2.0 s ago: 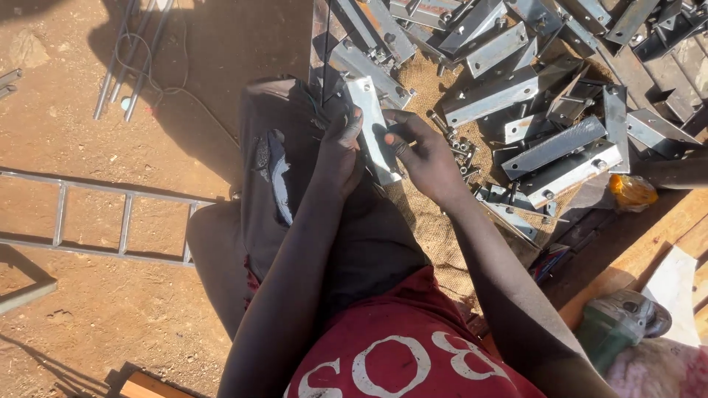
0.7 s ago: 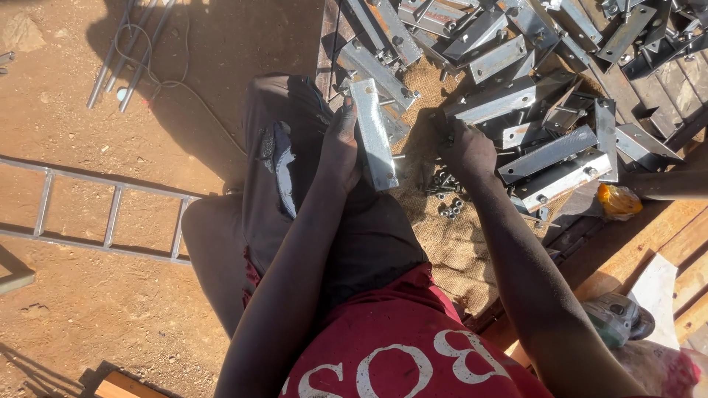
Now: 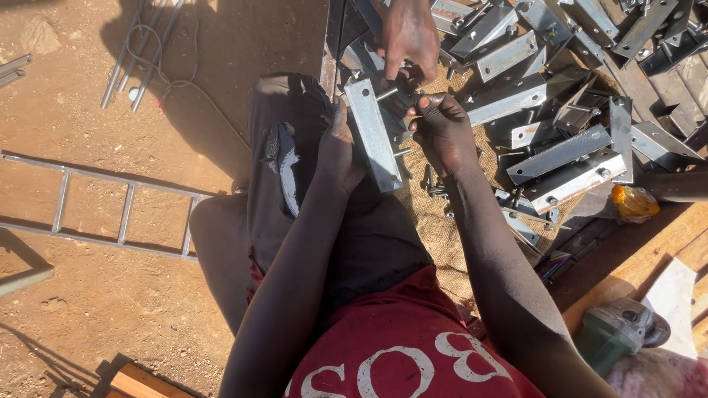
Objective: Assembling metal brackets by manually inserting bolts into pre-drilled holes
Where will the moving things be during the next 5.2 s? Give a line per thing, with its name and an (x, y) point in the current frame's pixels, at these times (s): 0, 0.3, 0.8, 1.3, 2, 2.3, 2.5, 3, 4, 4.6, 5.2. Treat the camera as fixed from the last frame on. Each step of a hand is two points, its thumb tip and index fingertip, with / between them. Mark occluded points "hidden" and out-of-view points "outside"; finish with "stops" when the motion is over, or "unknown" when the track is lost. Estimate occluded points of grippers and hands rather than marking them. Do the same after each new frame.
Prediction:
steel angle bracket: (374, 135) (378, 138) (382, 142) (380, 145) (381, 143) (379, 137) (365, 133) (355, 137) (350, 137) (348, 138) (353, 135)
small hex nut: (418, 107) (410, 96) (411, 99) (415, 102) (415, 103) (403, 97) (384, 92) (374, 91) stops
left hand: (348, 86)/(368, 91) (357, 93)/(375, 95) (364, 93)/(385, 105) (360, 98)/(382, 106) (364, 96)/(382, 104) (351, 99)/(370, 107) (337, 95)/(364, 108) (322, 103)/(347, 109) (314, 106)/(338, 125) (314, 109)/(340, 124) (323, 101)/(349, 119)
right hand: (418, 100)/(422, 105) (403, 99)/(414, 100) (410, 96)/(409, 92) (434, 102)/(407, 104) (430, 105)/(410, 97) (435, 115)/(437, 105) (421, 126)/(419, 115) (402, 157)/(398, 145) (417, 158)/(418, 120) (423, 149)/(422, 123) (451, 128)/(447, 126)

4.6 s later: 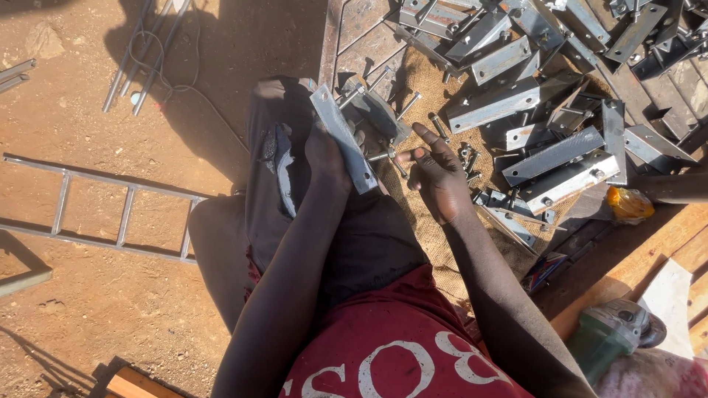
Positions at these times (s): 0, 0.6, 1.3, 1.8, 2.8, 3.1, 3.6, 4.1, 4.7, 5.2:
steel angle bracket: (344, 139) (349, 136) (362, 131) (370, 130) (366, 135) (367, 132) (359, 140) (362, 140) (371, 144) (368, 147)
steel bolt: hidden hidden hidden (421, 134) (389, 120) (401, 154) (384, 161) (389, 164) (393, 177) hidden
left hand: (311, 110)/(337, 125) (319, 103)/(345, 120) (327, 112)/(341, 114) (357, 106)/(354, 101) (359, 101)/(365, 94) (353, 96)/(344, 97) (356, 77)/(325, 89) (353, 86)/(344, 102) (377, 87)/(367, 99) (363, 95)/(358, 108)
right hand: (418, 150)/(417, 125) (446, 131)/(442, 128) (433, 182)/(438, 177) (415, 137)/(420, 145) (392, 98)/(396, 102) (400, 152)/(400, 149) (415, 142)/(423, 136) (437, 167)/(447, 156) (419, 92)/(420, 96) (382, 93)/(382, 97)

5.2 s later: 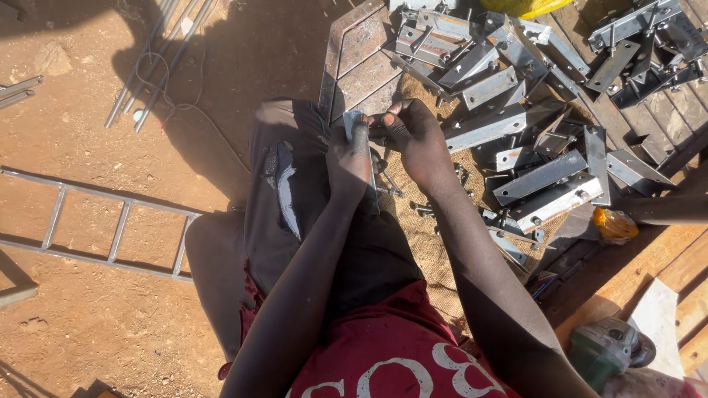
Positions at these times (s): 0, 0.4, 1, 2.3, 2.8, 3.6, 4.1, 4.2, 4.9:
steel angle bracket: (367, 163) (367, 161) (366, 165) (370, 163) (361, 158) (393, 163) (366, 148) stops
left hand: (364, 114)/(358, 126) (355, 121)/(372, 141) (356, 123)/(374, 140) (345, 129)/(359, 142) (335, 124)/(352, 134) (400, 138)/(402, 141) (350, 117)/(353, 117) (351, 118)/(349, 118) (350, 120)/(354, 135)
right hand: (382, 112)/(382, 117) (390, 113)/(398, 114) (376, 123)/(386, 119) (395, 129)/(406, 93) (394, 154)/(388, 145) (412, 124)/(405, 139) (428, 186)/(431, 185) (429, 195)/(434, 190) (434, 231)/(434, 225)

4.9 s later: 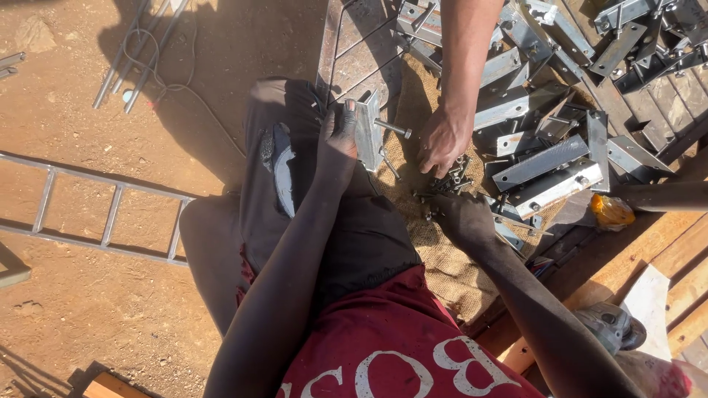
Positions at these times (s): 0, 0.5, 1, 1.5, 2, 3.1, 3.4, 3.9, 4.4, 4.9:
steel angle bracket: (368, 132) (389, 142) (388, 145) (385, 153) (385, 154) (382, 152) (379, 152) (386, 151) (388, 152) (375, 140)
small hex nut: hidden (408, 111) (400, 108) (400, 112) (402, 113) (393, 113) (392, 116) (395, 115) (396, 117) hidden
left hand: (351, 101)/(355, 117) (391, 104)/(391, 113) (386, 102)/(397, 115) (377, 115)/(385, 124) (374, 124)/(381, 131) (372, 110)/(384, 121) (365, 116)/(376, 123) (376, 110)/(389, 118) (378, 116)/(389, 123) (355, 102)/(376, 109)
right hand: (434, 217)/(433, 211) (406, 108)/(416, 108) (397, 116)/(405, 113) (399, 120)/(398, 109) (416, 84)/(403, 109) (420, 101)/(404, 79) (424, 100)/(417, 77) (394, 120)/(388, 99) (397, 123)/(398, 85) (409, 113)/(391, 121)

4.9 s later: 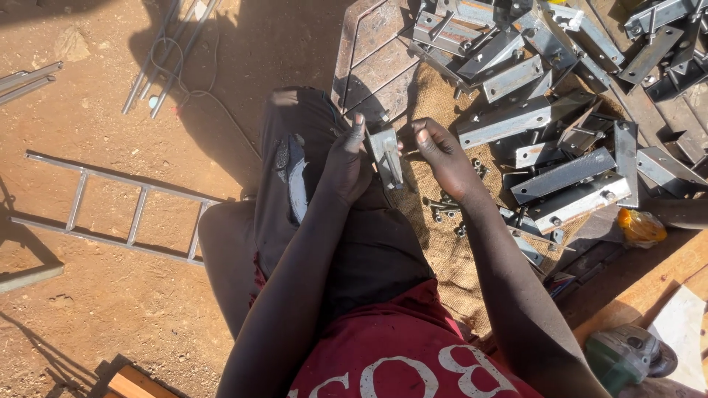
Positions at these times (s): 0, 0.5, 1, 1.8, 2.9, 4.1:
steel angle bracket: (385, 157) (390, 86) stops
steel angle bracket: (506, 123) (506, 123) (506, 123) (386, 142) (365, 140) (373, 150)
left hand: (366, 118)/(387, 123) (322, 106)/(349, 100) (327, 111)/(365, 108) (385, 129)/(389, 121) (352, 128)/(356, 121) (380, 137)/(373, 121)
right hand: (420, 128)/(402, 135) (391, 96)/(398, 84) (485, 132)/(474, 121) (381, 129)/(392, 109) (438, 173)/(442, 162) (400, 118)/(410, 111)

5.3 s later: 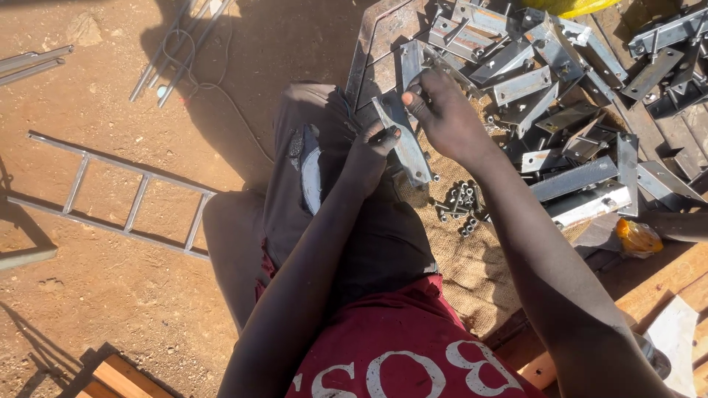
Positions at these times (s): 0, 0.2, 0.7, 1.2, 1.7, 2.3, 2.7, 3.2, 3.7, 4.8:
steel angle bracket: (403, 139) (390, 129) (392, 129) (392, 128) (391, 126) (389, 136) (389, 141) (387, 145) (391, 148) (390, 157)
steel bolt: (403, 105) (364, 100) (366, 99) (363, 101) (366, 100) (369, 105) hidden hidden hidden hidden
steel bolt: hidden hidden hidden hidden hidden hidden hidden (451, 115) (406, 98) (407, 119)
left hand: (401, 131)/(403, 121) (396, 121)/(375, 116) (391, 122)/(379, 116) (389, 123)/(375, 119) (394, 124)/(381, 115) (385, 121)/(372, 112) (364, 103)/(363, 105) (361, 91)/(381, 90) (375, 85)/(393, 89) (368, 96)/(400, 97)
right hand: (402, 98)/(418, 108) (414, 137)/(416, 143) (422, 147)/(421, 146) (434, 143)/(431, 140) (412, 161)/(419, 152) (489, 227)/(478, 217) (477, 164)/(480, 160) (439, 118)/(441, 110) (400, 101)/(402, 89) (423, 111)/(426, 80)

